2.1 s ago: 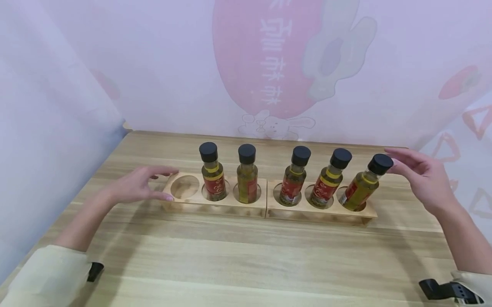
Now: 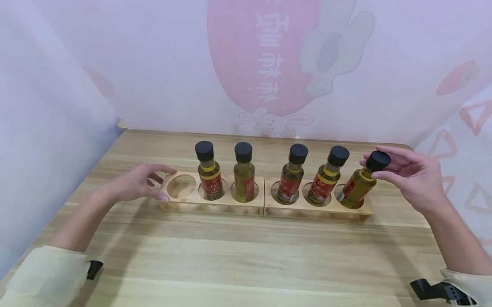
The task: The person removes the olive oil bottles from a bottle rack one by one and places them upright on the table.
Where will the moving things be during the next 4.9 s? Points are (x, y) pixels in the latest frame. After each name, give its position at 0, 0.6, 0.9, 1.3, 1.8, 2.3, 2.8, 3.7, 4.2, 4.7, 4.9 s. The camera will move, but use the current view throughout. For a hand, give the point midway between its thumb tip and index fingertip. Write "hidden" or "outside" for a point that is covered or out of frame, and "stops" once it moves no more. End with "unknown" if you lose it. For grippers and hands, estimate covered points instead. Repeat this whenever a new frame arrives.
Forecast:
olive oil bottle with black cap and red label: (361, 182) (363, 181) (366, 180) (369, 177) (371, 176) (373, 174) (375, 166) (372, 153) (369, 148) (366, 148) (365, 148)
right hand: (361, 161) (366, 158) (369, 155) (375, 150) (379, 148) (381, 144) (385, 137) (381, 124) (379, 120) (373, 121) (371, 122)

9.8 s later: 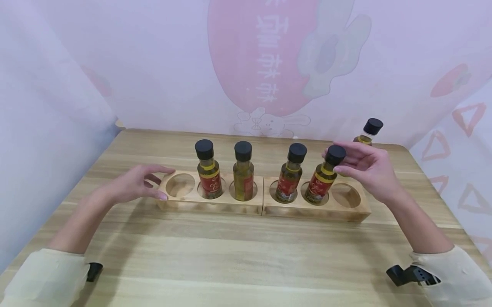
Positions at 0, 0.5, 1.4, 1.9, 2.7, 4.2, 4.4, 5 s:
olive oil bottle with black cap and red label: (323, 177) (323, 177) (325, 176) (328, 174) (329, 171) (332, 156) (332, 153) (331, 148)
right hand: (322, 158) (322, 158) (325, 156) (329, 151) (333, 143) (340, 127) (340, 125) (339, 121)

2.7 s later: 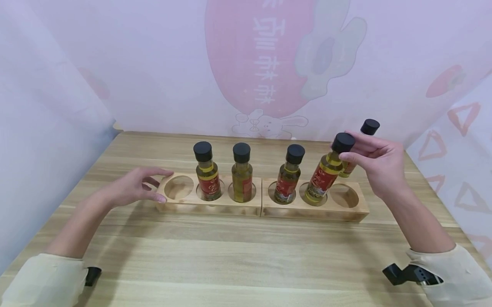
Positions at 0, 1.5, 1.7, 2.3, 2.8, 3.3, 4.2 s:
olive oil bottle with black cap and red label: (327, 171) (330, 156) (330, 154) (329, 148) (328, 146) (325, 147) (322, 148)
right hand: (331, 143) (337, 128) (337, 126) (336, 122) (333, 120) (329, 122) (321, 124)

